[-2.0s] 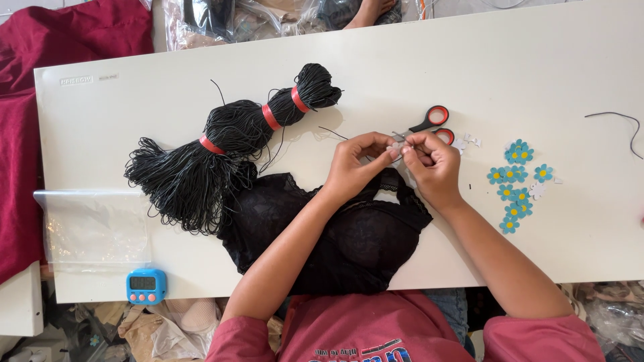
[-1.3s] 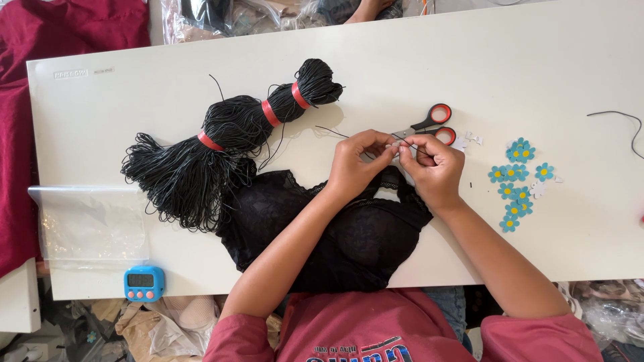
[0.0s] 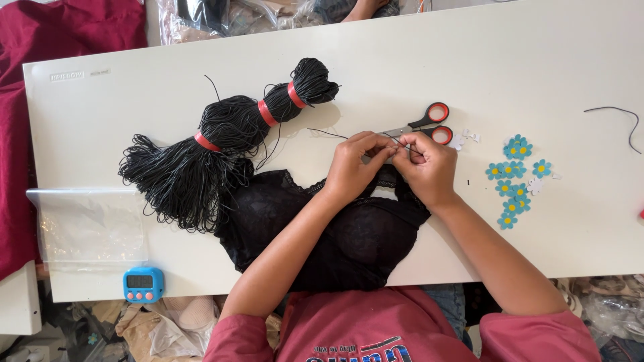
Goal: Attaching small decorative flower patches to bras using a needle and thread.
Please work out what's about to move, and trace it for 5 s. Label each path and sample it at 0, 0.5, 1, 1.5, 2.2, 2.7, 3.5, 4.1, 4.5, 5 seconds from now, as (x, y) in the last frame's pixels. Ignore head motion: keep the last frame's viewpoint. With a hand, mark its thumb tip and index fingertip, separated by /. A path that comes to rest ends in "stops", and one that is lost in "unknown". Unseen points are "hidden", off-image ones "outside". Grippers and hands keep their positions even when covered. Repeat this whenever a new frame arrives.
blue flower patch: (395, 147) (395, 144) (464, 148) (560, 138) stops
blue flower patch: (522, 150) (522, 150) (522, 150) (522, 150) (424, 155) (377, 132) stops
short black cord: (402, 144) (403, 141) (476, 144) (545, 147) (432, 132) (383, 130) (398, 134) (393, 135) stops
left hand: (392, 149)/(395, 147) (392, 145)/(394, 143) (392, 148)/(393, 146) (394, 148)/(396, 147) (406, 165)/(403, 145) (377, 131)/(374, 129) (389, 142)/(381, 135) (388, 142)/(381, 135) (382, 135)/(374, 130) (383, 138)/(374, 135)
right hand: (399, 149)/(400, 151) (401, 147)/(398, 142) (449, 135)/(448, 135) (543, 152)/(546, 147) (435, 151)/(435, 143) (399, 126)/(387, 126) (392, 137)/(392, 139) (394, 136)/(386, 137) (400, 130)/(397, 144) (394, 135)/(399, 151)

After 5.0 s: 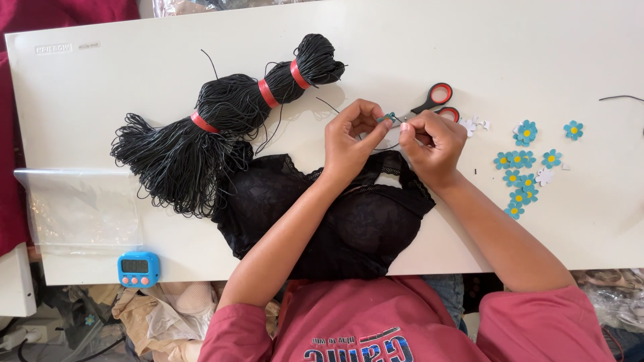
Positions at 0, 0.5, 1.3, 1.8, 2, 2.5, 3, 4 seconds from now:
black lace bra: (322, 217) (322, 217) (322, 217) (322, 217) (322, 217) (317, 238) (324, 242) (335, 224)
blue flower patch: (387, 118) (391, 120) (406, 131) (417, 138) (459, 148) (477, 239) (454, 190) (477, 198)
short black cord: (399, 121) (399, 126) (415, 130) (425, 132) (454, 142) (491, 236) (443, 182) (463, 189)
left hand: (391, 121)/(382, 119) (391, 122)/(383, 120) (395, 129)/(392, 124) (403, 143)/(402, 140) (416, 166)/(409, 130) (382, 161)/(390, 155) (382, 161)/(376, 139) (387, 171)/(393, 167)
right hand: (403, 119)/(407, 136) (395, 122)/(399, 132) (399, 119)/(394, 122) (439, 96)/(426, 106) (456, 104)/(448, 113) (463, 202)/(459, 213) (435, 162)/(433, 168) (440, 165)/(441, 173)

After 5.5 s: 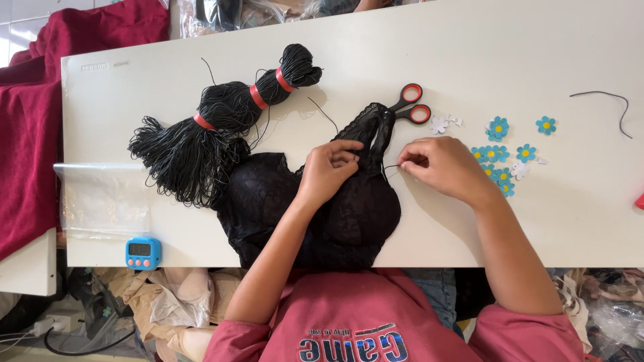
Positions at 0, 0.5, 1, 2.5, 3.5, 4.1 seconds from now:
black lace bra: (310, 206) (309, 208) (307, 214) (297, 220) (294, 222) (300, 203)
blue flower patch: hidden (373, 169) (375, 176) (354, 173) (385, 170) (387, 151)
short black cord: (390, 167) (384, 159) (382, 159) (358, 160) (376, 145) (379, 125)
left hand: (351, 163)/(360, 148) (364, 150)/(370, 147) (375, 154)/(376, 151) (350, 160)/(354, 153) (372, 141)/(370, 132) (370, 125)/(373, 119)
right hand: (407, 165)/(403, 167) (396, 155)/(390, 158) (395, 155)/(390, 155) (375, 163)/(374, 157) (373, 134)/(375, 132) (379, 115)/(378, 115)

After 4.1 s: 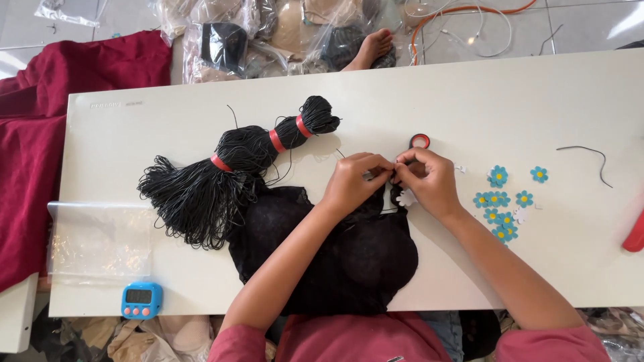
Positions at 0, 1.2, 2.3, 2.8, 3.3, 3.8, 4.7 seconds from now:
short black cord: (396, 173) (385, 172) stops
left hand: (388, 173)/(391, 168) (377, 170)/(383, 166) (381, 174)/(384, 162) (381, 168)/(388, 170) (378, 168)/(376, 170) (380, 172)/(377, 177) (383, 172)/(381, 169)
right hand: (396, 164)/(395, 164) (389, 167)/(386, 169) (386, 168)/(384, 167) (392, 164)/(384, 167) (383, 178)/(389, 172) (380, 176)/(384, 175) (384, 176)/(389, 180)

